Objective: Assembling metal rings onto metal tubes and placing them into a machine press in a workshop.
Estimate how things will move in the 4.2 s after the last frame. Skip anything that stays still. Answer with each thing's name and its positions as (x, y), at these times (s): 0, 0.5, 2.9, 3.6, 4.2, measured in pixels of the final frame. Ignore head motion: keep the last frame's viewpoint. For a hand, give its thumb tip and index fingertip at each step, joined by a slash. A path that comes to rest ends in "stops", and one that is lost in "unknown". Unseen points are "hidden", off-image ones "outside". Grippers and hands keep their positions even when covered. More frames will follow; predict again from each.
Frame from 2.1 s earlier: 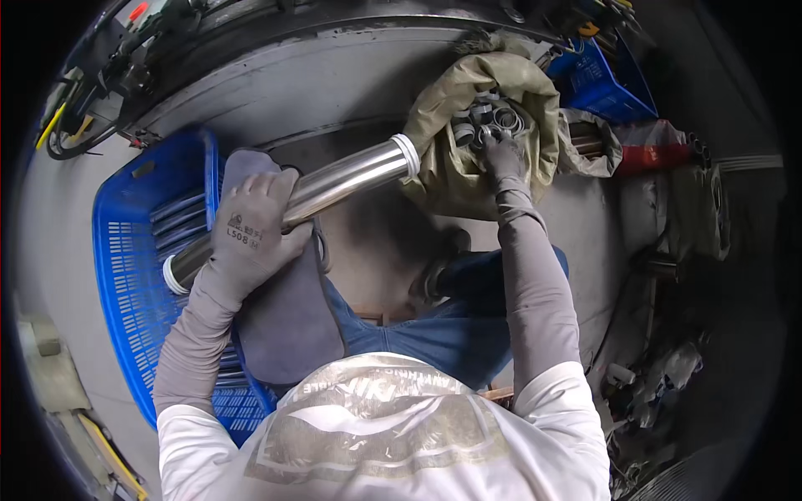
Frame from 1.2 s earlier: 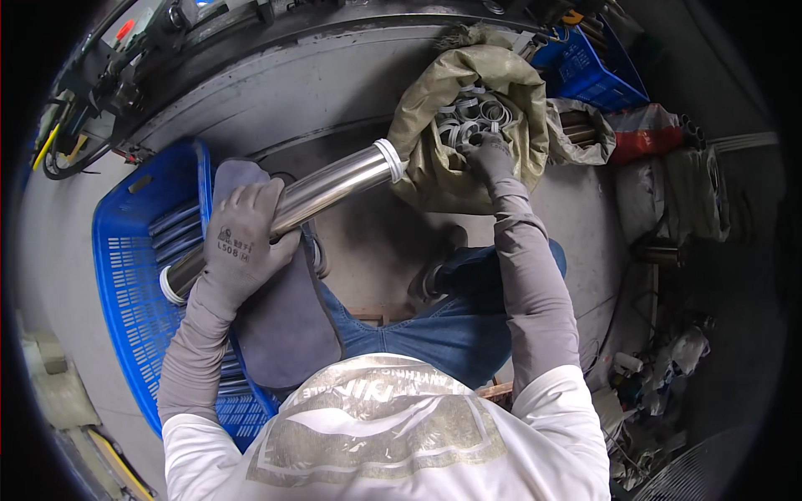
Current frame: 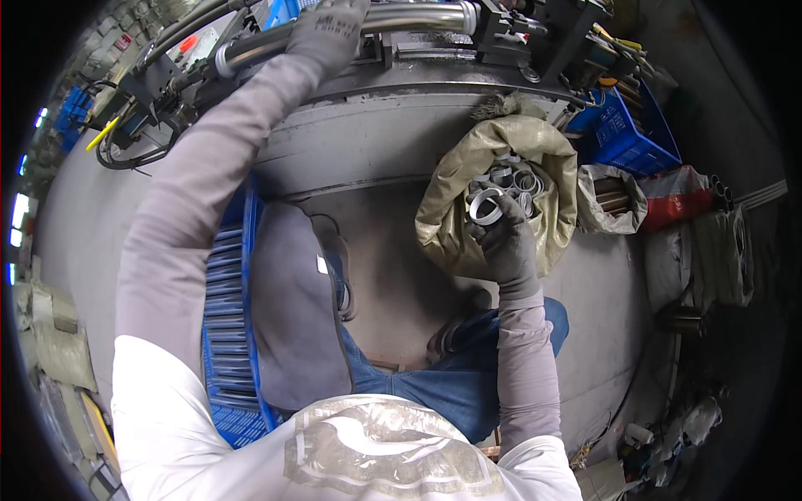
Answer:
steel tube with white end rings: (341, 23) (339, 25) hidden (360, 46) hidden
shiny steel tube: hidden hidden (305, 271) (241, 169) (324, 263)
light grey metal ring: (486, 208) (472, 211) (405, 259) (351, 231) (209, 292)
left hand: (360, 37)/(362, 5) (356, 30)/(363, 2) (356, 283)/(351, 251) (226, 154)/(235, 109) (335, 277)/(329, 247)
right hand: (487, 210)/(484, 189) (468, 223)/(471, 185) (401, 244)/(392, 231) (498, 164)/(498, 161) (488, 206)/(498, 191)

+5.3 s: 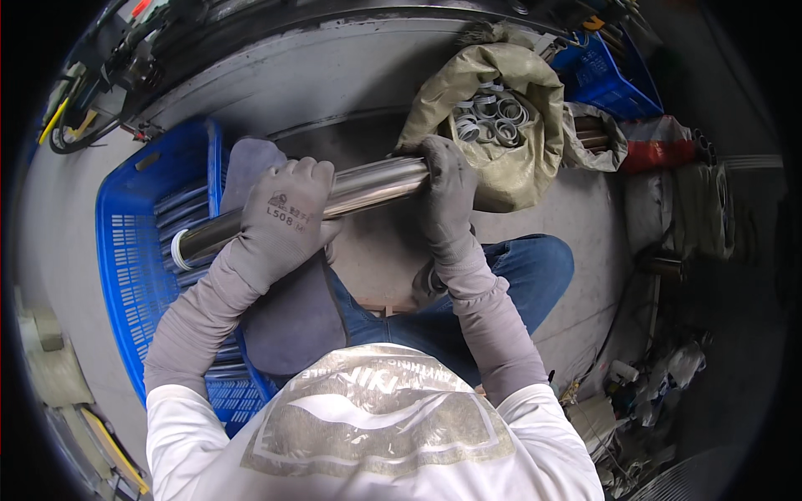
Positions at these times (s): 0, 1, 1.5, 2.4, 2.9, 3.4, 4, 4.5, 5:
shiny steel tube: (307, 204) (296, 205) (295, 39) outside stops
shiny steel tube: hidden hidden hidden hidden (206, 260) (221, 291) (236, 206) (296, 211) (339, 102)
light grey metal ring: (180, 249) (175, 256) (167, 74) hidden hidden hidden hidden hidden outside
light grey metal ring: (429, 172) (412, 159) (448, 12) outside outside hidden hidden hidden hidden
light grey metal ring: hidden (506, 104) (505, 130) (481, 145) (471, 167) (423, 169) (417, 165) (408, 183) (483, 152)
left hand: (328, 220)/(321, 185) (298, 227)/(294, 178) (305, 48)/(319, 2) (220, 108)/(211, 85) (227, 247)/(224, 236) (232, 267)/(236, 264) (261, 209)/(257, 163) (336, 220)/(336, 185) (331, 178)/(338, 138)
right hand: (421, 159)/(411, 145) (495, 119)/(494, 112) (509, 138)/(507, 127) (479, 147)/(473, 123) (457, 178)/(460, 147) (405, 181)/(408, 148) (429, 139)/(397, 140) (408, 161)/(391, 150) (462, 135)/(464, 125)

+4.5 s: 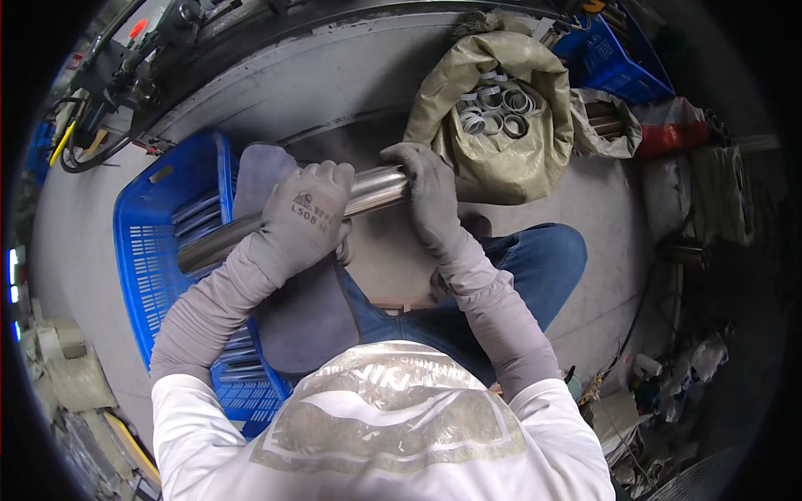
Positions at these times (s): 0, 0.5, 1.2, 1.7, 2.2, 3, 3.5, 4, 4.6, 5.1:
shiny steel tube: (298, 215) (327, 107) (304, 199) (312, 199) (315, 203) (297, 202) (312, 203) (307, 74) outside outside
light grey metal ring: (409, 180) (501, 148) (200, 263) (187, 264) (186, 257) (182, 274) (185, 264) (147, 120) outside hidden
light grey metal ring: hidden hidden (483, 121) (453, 139) (438, 160) (406, 147) (422, 151) (452, 31) outside outside
light grey metal ring: hidden hidden hidden hidden hidden hidden (495, 117) (528, 127) (503, 133) (496, 137)
left hand: (341, 222)/(338, 188) (324, 181)/(331, 142) (324, 209)/(322, 154) (321, 214)/(321, 159) (331, 214)/(329, 163) (300, 228)/(292, 173) (311, 227)/(304, 175) (306, 87)/(311, 31) outside (200, 157)/(191, 143)
right hand: (406, 158)/(390, 149) (461, 128)/(464, 118) (476, 115)/(494, 108) (427, 148)/(428, 119) (430, 148)/(427, 125) (446, 105)/(441, 99) (485, 117)/(504, 113) (557, 116)/(522, 103) (498, 133)/(501, 108) (518, 126)/(494, 108)

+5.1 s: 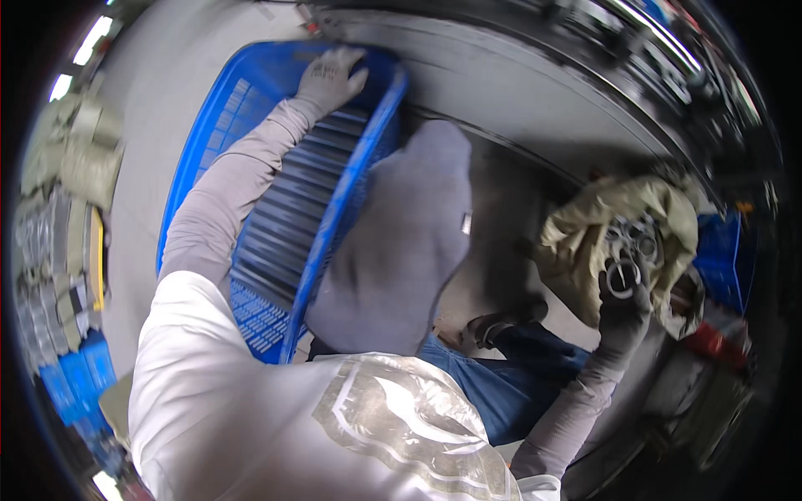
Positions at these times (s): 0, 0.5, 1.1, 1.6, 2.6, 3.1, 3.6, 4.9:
shiny steel tube: hidden (304, 169) (311, 202) (454, 231) (544, 184) (585, 156) (493, 232) (473, 221)
light grey metal ring: (623, 278) (588, 273) (554, 242) (570, 262) (617, 279) (522, 251) (338, 207) (313, 201)
light grey metal ring: hidden hidden hidden hidden hidden hidden (619, 242) (589, 257)
left hand: (364, 74)/(364, 53) (329, 173)/(333, 159) (323, 204)/(315, 197) (458, 254)/(476, 219) (501, 275)/(512, 233) (528, 200)/(543, 139) (474, 244)/(508, 202) (447, 235)/(483, 191)
right hand: (645, 287)/(637, 253) (567, 279)/(588, 261) (572, 235)/(560, 215) (597, 250)/(568, 227) (642, 262)/(628, 247) (605, 242)/(615, 238) (624, 254)/(629, 240) (609, 220)/(618, 230)

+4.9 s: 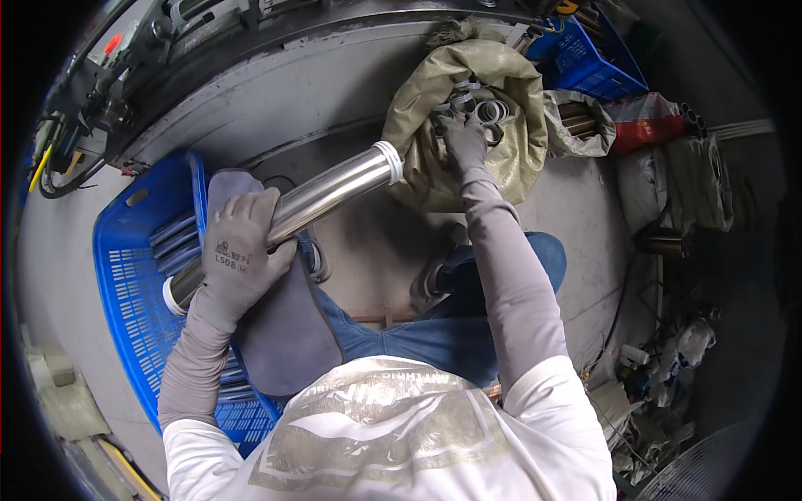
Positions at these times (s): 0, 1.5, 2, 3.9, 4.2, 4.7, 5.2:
shiny steel tube: (282, 219) outside outside outside outside outside hidden
shiny steel tube: hidden hidden hidden (292, 223) (298, 223) (198, 96) (298, 201)
light grey metal ring: (174, 296) (150, 33) hidden hidden hidden (200, 1) (200, 1)
light grey metal ring: (388, 163) outside outside hidden hidden hidden hidden
light grey metal ring: hidden (466, 152) (472, 158) (412, 187) (412, 192) (363, 163) (186, 277)
left hand: (285, 243)/(276, 192) outside (171, 237)/(164, 225) (312, 240)/(315, 186) (325, 241)/(328, 188) (215, 126)/(203, 87) (299, 223)/(295, 170)
right hand: (444, 116)/(464, 117) (468, 144)/(457, 124) (455, 169)/(461, 138) (402, 179)/(396, 160) (407, 177)/(399, 163) (427, 116)/(427, 109) (464, 130)/(471, 130)

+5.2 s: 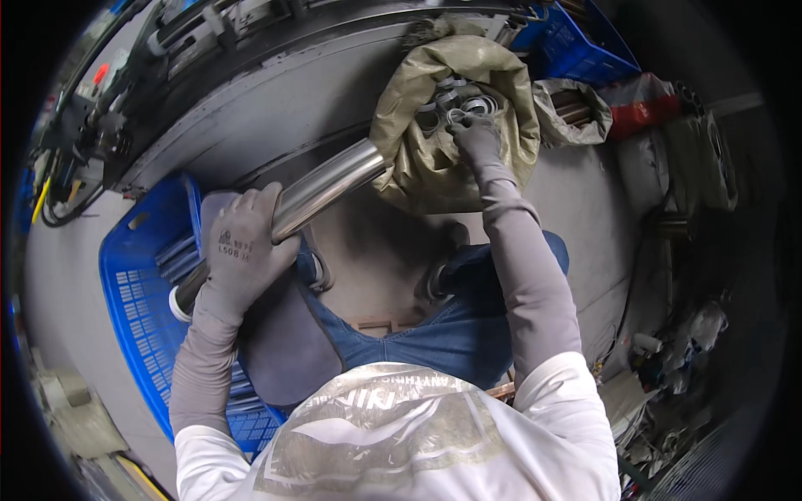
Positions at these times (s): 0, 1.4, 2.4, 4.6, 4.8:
shiny steel tube: (278, 219) (291, 232) (285, 232) outside hidden
shiny steel tube: hidden hidden hidden (244, 416) (262, 348)
light grey metal ring: (460, 120) (404, 181) (394, 180) hidden hidden
light grey metal ring: hidden hidden (469, 125) (401, 162) (440, 165)
left hand: (282, 241)/(271, 191) (304, 246)/(295, 200) (296, 251)/(290, 195) (273, 359)/(272, 354) (272, 348)/(267, 340)
right hand: (443, 128)/(451, 126) (390, 169)/(382, 152) (485, 128)/(470, 120) (425, 150)/(418, 133) (423, 158)/(419, 139)

